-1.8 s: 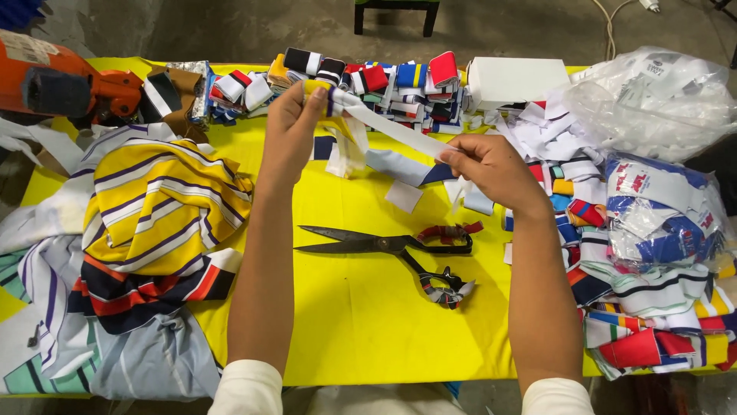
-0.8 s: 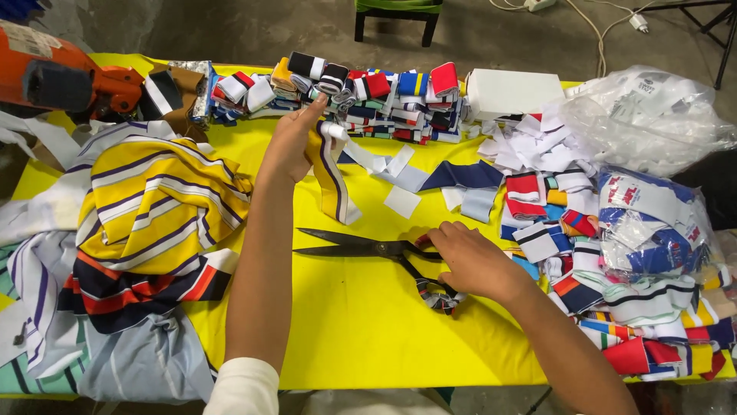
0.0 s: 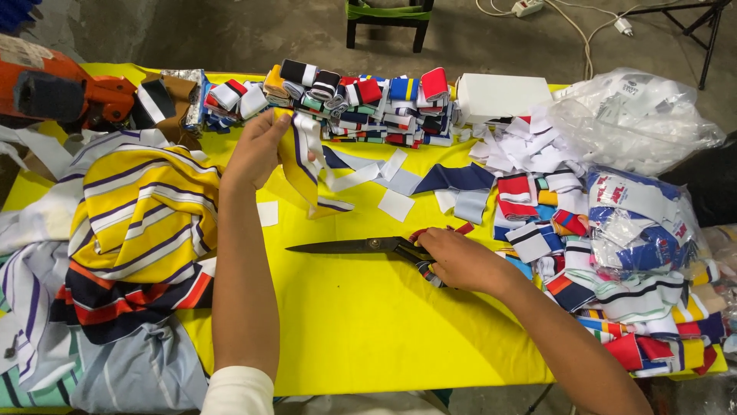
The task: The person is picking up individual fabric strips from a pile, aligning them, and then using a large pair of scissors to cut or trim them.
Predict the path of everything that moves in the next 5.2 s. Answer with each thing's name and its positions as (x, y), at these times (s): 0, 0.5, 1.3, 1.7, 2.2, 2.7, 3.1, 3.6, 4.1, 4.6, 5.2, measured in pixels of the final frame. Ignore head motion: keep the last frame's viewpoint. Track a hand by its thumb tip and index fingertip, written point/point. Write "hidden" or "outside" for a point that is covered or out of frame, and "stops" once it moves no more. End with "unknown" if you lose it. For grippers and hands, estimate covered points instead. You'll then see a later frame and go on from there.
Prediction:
large black scissors with cloth-wrapped handles: (383, 244) (386, 256) (384, 243) (370, 226) (370, 213) (363, 218) (355, 226) (362, 217) (357, 221) (376, 212) (366, 218)
yellow fabric strip with purple and white stripes: (299, 161) (280, 149) (313, 137) (317, 127) (334, 141) (321, 134) (320, 132) (328, 147) (327, 137) (344, 118) (320, 109)
left hand: (294, 116)/(293, 110) (259, 97)/(244, 91) (311, 86)/(309, 90) (313, 89)/(299, 78) (311, 94)/(312, 104) (305, 96)/(304, 102) (295, 92)/(296, 98) (299, 94)/(304, 109) (301, 100)/(321, 112) (350, 112)/(357, 111) (336, 101)/(320, 90)
right hand: (436, 267)/(420, 243) (440, 304)/(422, 280) (412, 299)/(386, 286) (385, 243)/(370, 262) (375, 248)/(362, 236) (374, 238)/(366, 245) (373, 264)/(354, 261) (369, 258)/(364, 250) (353, 289)/(357, 254) (363, 263)/(371, 249) (373, 266)/(364, 257)

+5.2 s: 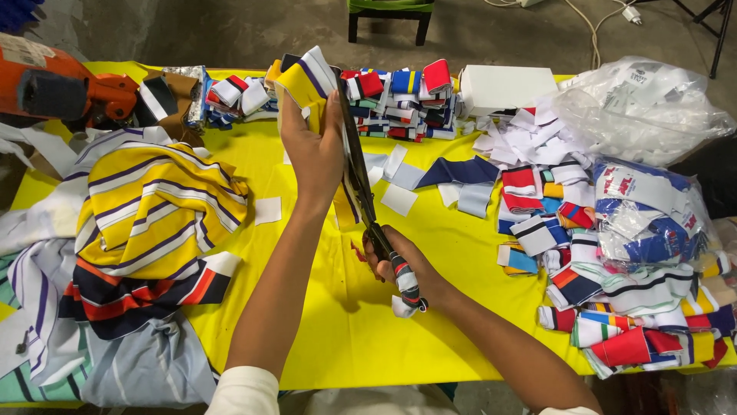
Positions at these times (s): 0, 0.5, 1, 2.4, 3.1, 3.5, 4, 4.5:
large black scissors with cloth-wrapped handles: (368, 213) (373, 210) (373, 208) (372, 204) (373, 203) (399, 205) (404, 205) (383, 244)
yellow fabric strip with purple and white stripes: (320, 104) (334, 103) (335, 107) (329, 106) (329, 107) (303, 134) (272, 144) (273, 149)
left hand: (336, 95)/(320, 84) (332, 99)/(320, 79) (319, 100)/(312, 76) (315, 96)/(305, 70) (313, 95)/(308, 71) (279, 78)/(285, 103) (228, 77)/(222, 75) (254, 83)/(255, 93)
right hand: (376, 262)/(367, 253) (375, 263)/(370, 243) (369, 258)/(374, 249) (375, 253)/(377, 255) (376, 248)/(384, 255) (405, 244)/(401, 245) (432, 215)/(414, 255) (417, 291)/(400, 289)

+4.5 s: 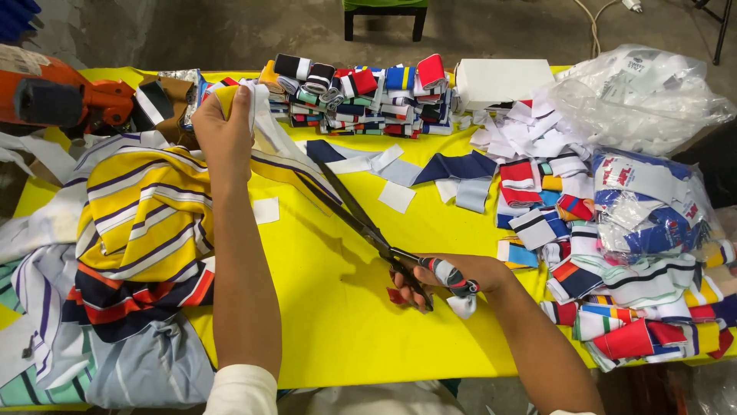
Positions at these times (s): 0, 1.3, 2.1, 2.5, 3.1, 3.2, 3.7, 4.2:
large black scissors with cloth-wrapped handles: (378, 241) (392, 206) (388, 204) (387, 208) (377, 216) (376, 216) (375, 221) (379, 216)
yellow fabric strip with purple and white stripes: (265, 150) (363, 129) (357, 157) (352, 174) (344, 169) (344, 170) (335, 147) (343, 146)
left hand: (243, 84)/(245, 94) (374, 112)/(348, 88) (345, 117)/(351, 125) (365, 119)/(364, 154) (341, 112)/(347, 136) (341, 109)/(349, 137) (309, 99)/(325, 107) (322, 84)/(334, 97)
right hand: (412, 288)/(396, 286) (450, 219)/(414, 218) (428, 225)/(377, 254) (420, 233)/(378, 251) (397, 247)/(382, 246) (397, 246)/(383, 243) (384, 265)/(362, 255) (387, 254)/(380, 244)

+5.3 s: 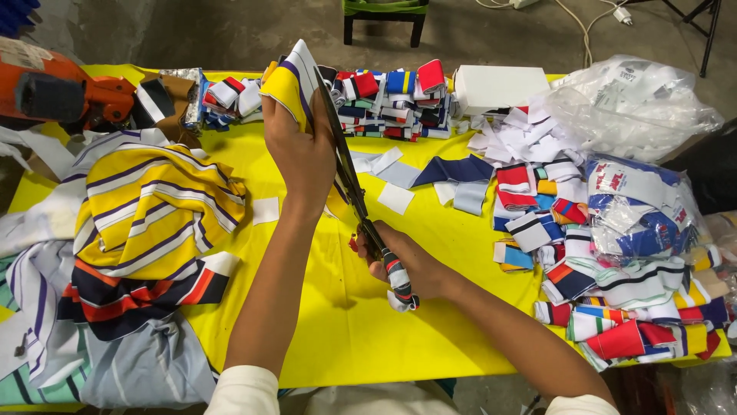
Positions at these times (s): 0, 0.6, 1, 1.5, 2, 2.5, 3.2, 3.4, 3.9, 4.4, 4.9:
large black scissors with cloth-wrapped handles: (359, 207) (354, 210) (359, 210) (359, 196) (362, 187) (359, 196) (364, 192) stops
yellow fabric strip with purple and white stripes: (302, 98) (306, 97) (328, 116) (323, 120) (326, 121) (316, 116) (330, 130) (330, 127) (328, 123) stops
left hand: (319, 93)/(288, 70) (328, 95)/(293, 74) (348, 117)/(326, 94) (348, 148)/(320, 100) (343, 117)/(325, 95) (306, 93)/(310, 94) (303, 87)/(312, 89) (304, 90)/(315, 91) (307, 91)/(313, 86) (299, 88)/(309, 83) (296, 87)/(313, 80)
right hand: (364, 262)/(355, 245) (378, 232)/(350, 239) (377, 232)/(355, 230) (375, 258)/(359, 228) (375, 241)/(361, 224) (373, 209)/(362, 219) (400, 207)/(360, 210) (388, 233)/(363, 215) (373, 226)/(372, 230) (382, 228)/(371, 221) (377, 239)/(376, 240)

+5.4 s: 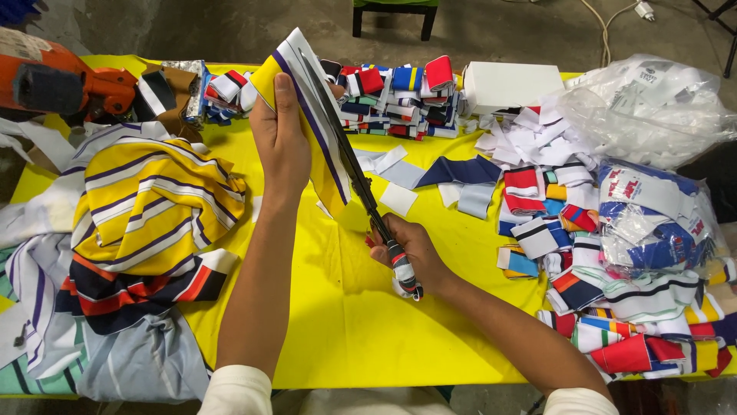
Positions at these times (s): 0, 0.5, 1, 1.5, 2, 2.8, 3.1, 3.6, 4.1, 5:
large black scissors with cloth-wrapped handles: (366, 197) (369, 201) (371, 199) (355, 209) (359, 210) (366, 199) stops
yellow fabric strip with purple and white stripes: (318, 121) (321, 120) (325, 113) (299, 124) (316, 135) (329, 113) (320, 109) (314, 107) (312, 106) (324, 109)
left hand: (284, 83)/(306, 74) (296, 86)/(314, 76) (333, 92)/(332, 93) (278, 74)/(294, 83) (314, 86)/(299, 117) (316, 87)/(323, 65) (296, 89)/(306, 68) (287, 92)/(288, 68) (282, 90)/(291, 62) (300, 89)/(305, 53)
right hand: (369, 245)/(382, 247) (375, 251)/(378, 247) (366, 249)/(371, 241) (367, 264)/(364, 252) (377, 255)/(355, 248) (376, 252)/(364, 244) (376, 259)/(363, 246) (373, 258)/(359, 247) (370, 256)/(366, 252) (357, 242)/(373, 259)

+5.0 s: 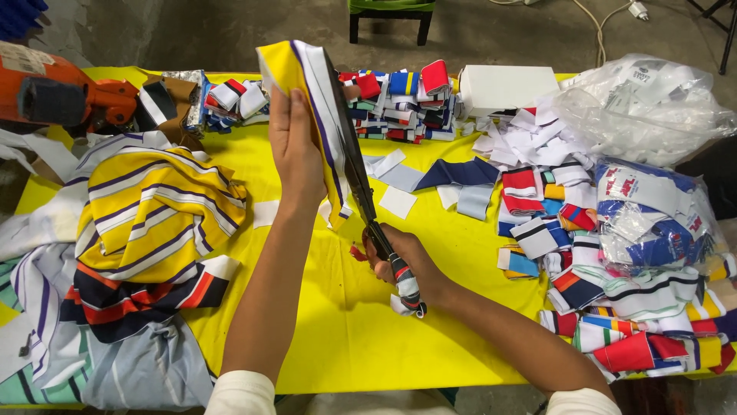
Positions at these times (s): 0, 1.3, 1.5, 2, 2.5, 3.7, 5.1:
left hand: (298, 96)/(302, 61) (317, 99)/(298, 65) (325, 104)/(301, 72) (308, 100)/(284, 69) (311, 100)/(287, 69) (298, 101)/(266, 68) (305, 94)/(278, 61)
right hand: (356, 245)/(373, 262) (377, 264)/(357, 245) (375, 261)/(357, 241) (368, 256)/(360, 247) (373, 262)/(363, 252) (368, 261)/(370, 263) (374, 250)/(370, 252)

